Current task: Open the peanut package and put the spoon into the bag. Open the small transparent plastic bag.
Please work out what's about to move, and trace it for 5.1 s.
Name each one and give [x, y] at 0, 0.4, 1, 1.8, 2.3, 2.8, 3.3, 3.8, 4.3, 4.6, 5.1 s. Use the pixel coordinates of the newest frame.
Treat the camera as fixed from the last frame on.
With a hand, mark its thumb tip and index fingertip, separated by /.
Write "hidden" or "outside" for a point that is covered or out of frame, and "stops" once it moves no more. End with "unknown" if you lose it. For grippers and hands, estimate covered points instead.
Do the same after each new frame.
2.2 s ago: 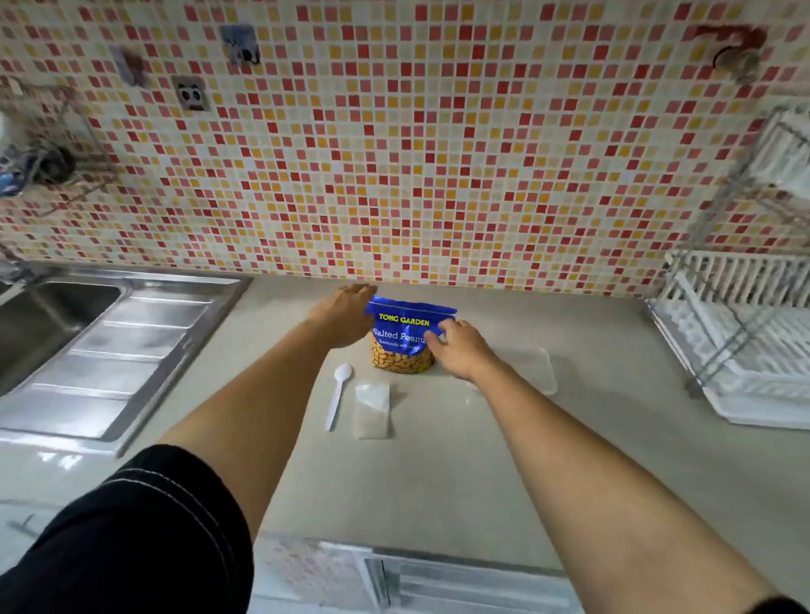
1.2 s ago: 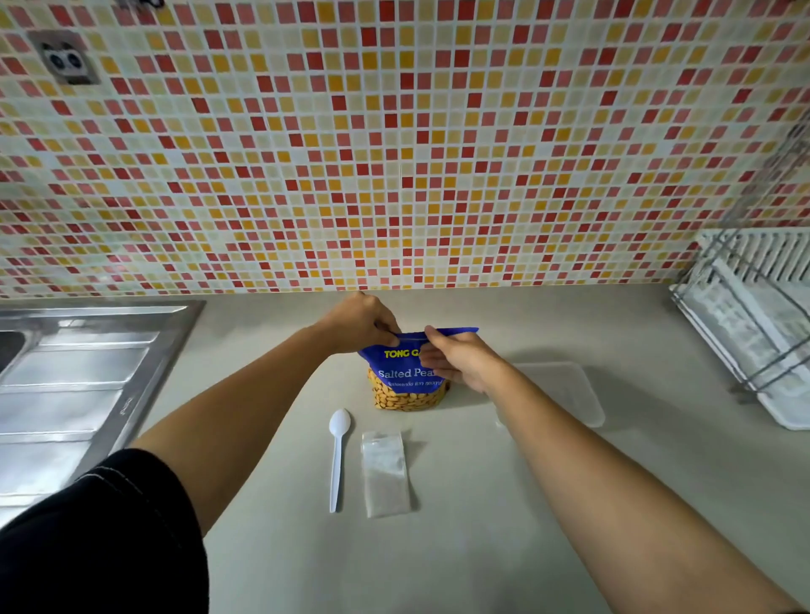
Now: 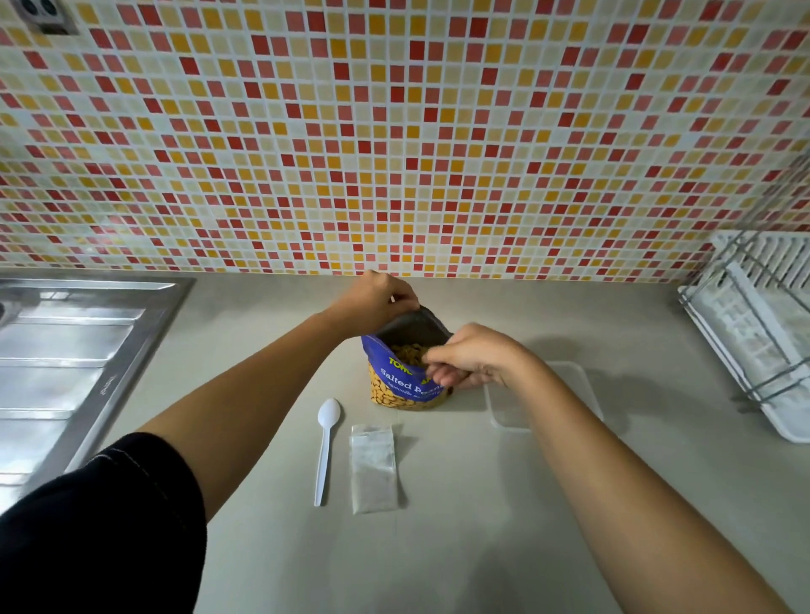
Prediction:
blue salted peanut package: [406, 365] [411, 363] [412, 365] [413, 369] [413, 369] [416, 373] [417, 375] [420, 391] stops
white plastic spoon: [324, 448] [324, 448] [324, 448] [325, 432] [318, 344] [408, 346] [407, 342] [403, 335] stops
left hand: [413, 299]/[413, 298] [385, 329]/[397, 325] [323, 372]/[323, 382] [324, 432]/[310, 434] [320, 344]/[324, 352] [412, 333]/[403, 331] [395, 303]/[394, 289] [352, 341]/[345, 315] [364, 446]/[365, 429] [372, 451]/[369, 433] [370, 451]/[366, 446]
right hand: [422, 357]/[428, 374] [442, 347]/[432, 337] [446, 359]/[438, 322] [444, 346]/[443, 317] [444, 347]/[443, 317] [445, 350]/[442, 319] [446, 350]/[443, 317] [434, 361]/[430, 333] [411, 476]/[422, 436] [413, 499]/[425, 442] [414, 497]/[425, 440]

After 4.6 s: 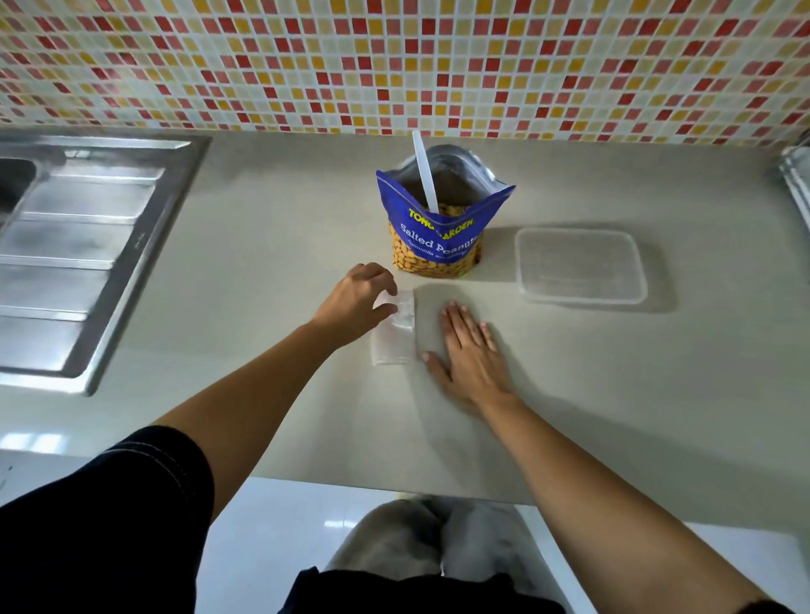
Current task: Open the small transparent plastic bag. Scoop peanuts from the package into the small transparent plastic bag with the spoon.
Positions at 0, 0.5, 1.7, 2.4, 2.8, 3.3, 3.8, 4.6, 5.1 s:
white plastic spoon: [427, 177] [427, 177] [427, 177] [427, 177] [427, 177] [427, 177] [427, 177] [451, 176] [420, 188]
small clear plastic bag: [394, 328] [393, 326] [422, 302] [436, 281] [449, 266] [449, 261] [475, 242] [492, 218] [497, 219]
left hand: [391, 310]/[389, 294] [390, 310]/[385, 306] [392, 289]/[387, 279] [396, 267]/[403, 259] [400, 257]/[408, 244] [422, 250]/[416, 213] [407, 164]/[406, 164] [469, 122]/[457, 127] [418, 157]/[407, 175]
right hand: [429, 354]/[446, 307] [430, 353]/[446, 306] [446, 305]/[453, 302] [458, 279]/[477, 251] [458, 270]/[491, 221] [416, 289]/[440, 220] [442, 257]/[465, 208] [471, 200]/[491, 177] [473, 203]/[492, 179]

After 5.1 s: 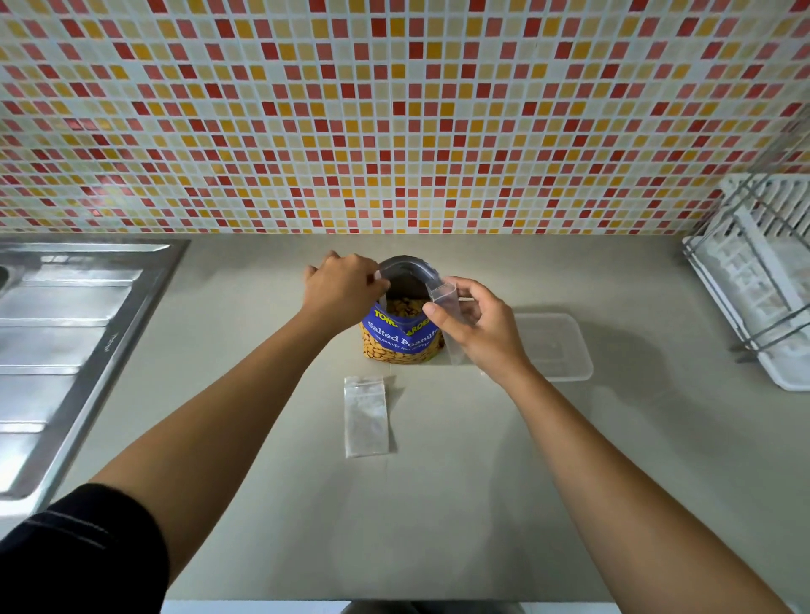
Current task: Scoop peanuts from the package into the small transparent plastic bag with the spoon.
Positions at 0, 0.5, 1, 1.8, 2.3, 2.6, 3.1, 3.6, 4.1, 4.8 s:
white plastic spoon: [382, 291] [387, 290] [366, 271] [359, 230] [334, 183] [393, 287] [390, 280] [357, 266] [349, 246] [351, 197]
small clear plastic bag: [451, 318] [449, 316] [451, 296] [421, 282] [429, 285] [442, 296] [444, 297] [452, 285] [430, 287] [422, 285]
left hand: [379, 266]/[371, 279] [369, 257]/[370, 271] [331, 239]/[341, 252] [326, 182]/[335, 195] [291, 125]/[306, 141] [386, 256]/[382, 263] [367, 247]/[375, 264] [321, 238]/[331, 248] [310, 212]/[317, 219] [322, 154]/[335, 173]
right hand: [429, 306]/[444, 282] [427, 304]/[442, 280] [423, 294]/[444, 261] [389, 288]/[412, 256] [405, 266]/[431, 241] [419, 279]/[439, 260] [421, 282]/[443, 261] [423, 278]/[449, 247] [405, 293]/[430, 259] [402, 266]/[431, 250]

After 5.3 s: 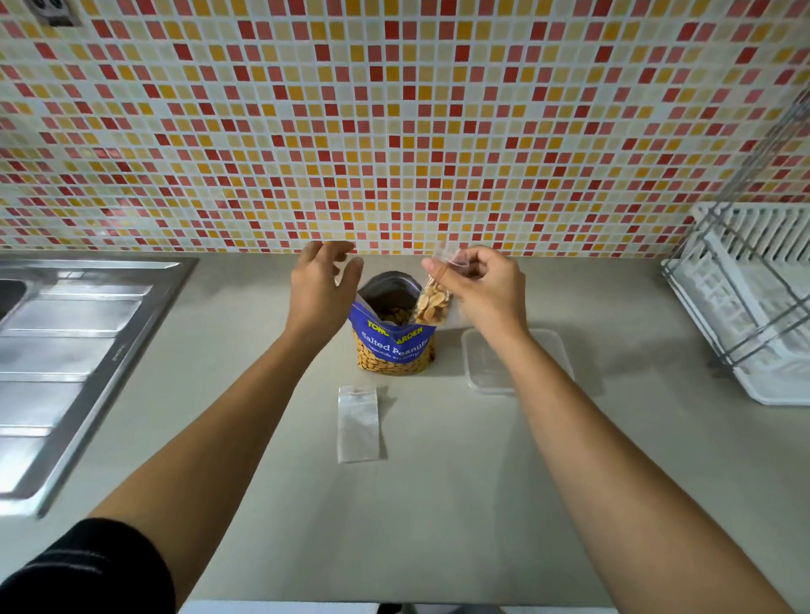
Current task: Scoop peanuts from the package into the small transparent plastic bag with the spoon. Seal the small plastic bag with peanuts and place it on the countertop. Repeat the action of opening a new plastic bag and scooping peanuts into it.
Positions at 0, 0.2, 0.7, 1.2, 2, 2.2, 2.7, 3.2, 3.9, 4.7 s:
small clear plastic bag: [437, 294] [462, 294] [547, 359] [573, 444] [564, 439] stops
small clear plastic bag: hidden hidden hidden hidden [371, 421] [371, 421] [357, 418] [371, 397] [390, 282] [389, 254]
left hand: [358, 259]/[350, 247] [442, 322]/[444, 306] [540, 382]/[542, 391] [565, 456]/[555, 451] [406, 414]/[410, 408] [363, 407]/[368, 395] [356, 407]/[351, 407] [351, 387]/[365, 389] [357, 280]/[367, 273] [364, 252]/[371, 252]
right hand: [427, 261]/[448, 266] [450, 264]/[472, 270] [561, 336]/[560, 331] [575, 416]/[576, 416] [446, 437]/[444, 423] [405, 445]/[416, 430] [396, 445]/[415, 409] [393, 408]/[404, 402] [424, 292]/[442, 261] [429, 258]/[417, 216]

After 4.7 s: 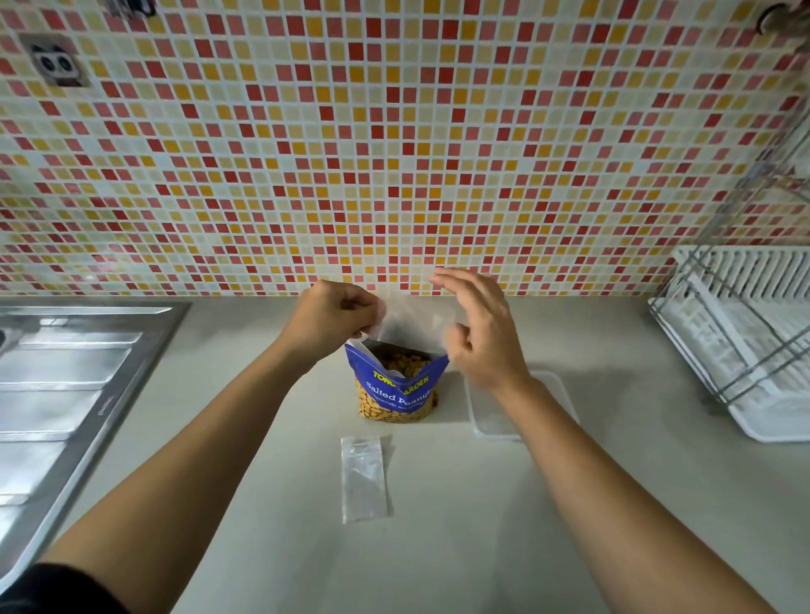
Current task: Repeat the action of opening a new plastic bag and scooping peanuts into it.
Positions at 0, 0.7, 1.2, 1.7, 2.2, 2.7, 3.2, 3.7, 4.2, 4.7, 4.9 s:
white plastic spoon: hidden hidden [398, 357] [378, 359] [384, 347] [353, 329] [359, 301] [341, 278] [388, 351] [390, 339] [378, 335]
small clear plastic bag: [413, 322] [431, 333] [442, 362] [443, 368] [447, 366] [432, 352] [411, 341] [419, 345] [433, 361] [440, 351] [447, 348]
left hand: [374, 307]/[381, 307] [391, 303]/[393, 296] [390, 327]/[389, 331] [359, 326]/[368, 339] [355, 319]/[362, 326] [315, 302]/[321, 308] [333, 261]/[340, 270] [300, 245]/[312, 252] [375, 319]/[375, 336] [362, 312]/[371, 320] [346, 307]/[356, 315]
right hand: [442, 315]/[428, 273] [400, 347]/[417, 298] [415, 361]/[433, 331] [418, 363]/[434, 342] [422, 363]/[440, 337] [410, 363]/[432, 325] [386, 351]/[408, 324] [395, 334]/[419, 312] [414, 343]/[434, 325] [426, 335]/[440, 317] [429, 334]/[446, 313]

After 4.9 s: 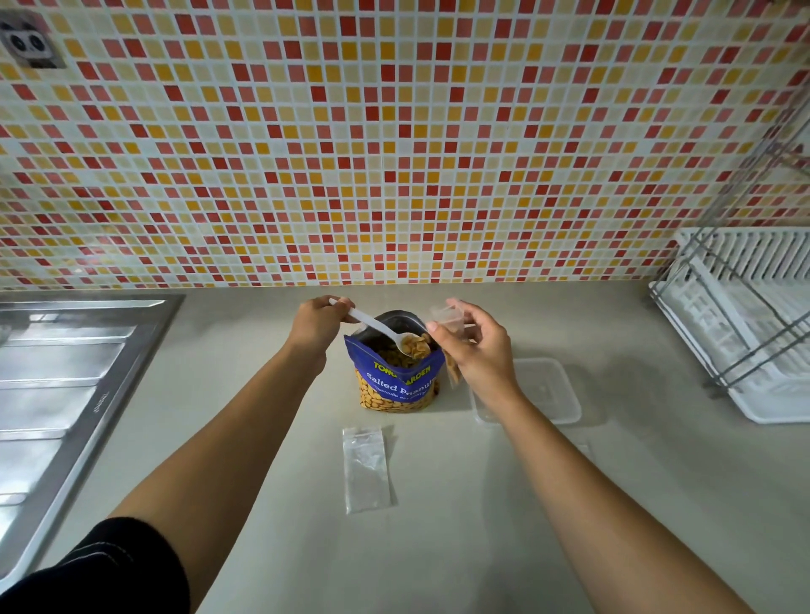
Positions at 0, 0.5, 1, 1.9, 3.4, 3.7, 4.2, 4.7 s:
white plastic spoon: [377, 325] [344, 289] [396, 276] [365, 339] [363, 332] stops
small clear plastic bag: [451, 339] [422, 335] [411, 331] [454, 337] [529, 486] stops
left hand: [344, 297]/[354, 305] [308, 257]/[315, 261] [391, 237]/[390, 249] [367, 317]/[355, 303] [514, 490]/[514, 483] [474, 475]/[472, 461] [344, 475]/[346, 454] [362, 459]/[357, 443]
right hand: [431, 324]/[448, 302] [395, 339]/[420, 310] [389, 313]/[407, 291] [437, 306]/[458, 313] [540, 462]/[526, 447] [524, 458]/[514, 444] [396, 500]/[411, 464] [391, 500]/[412, 451]

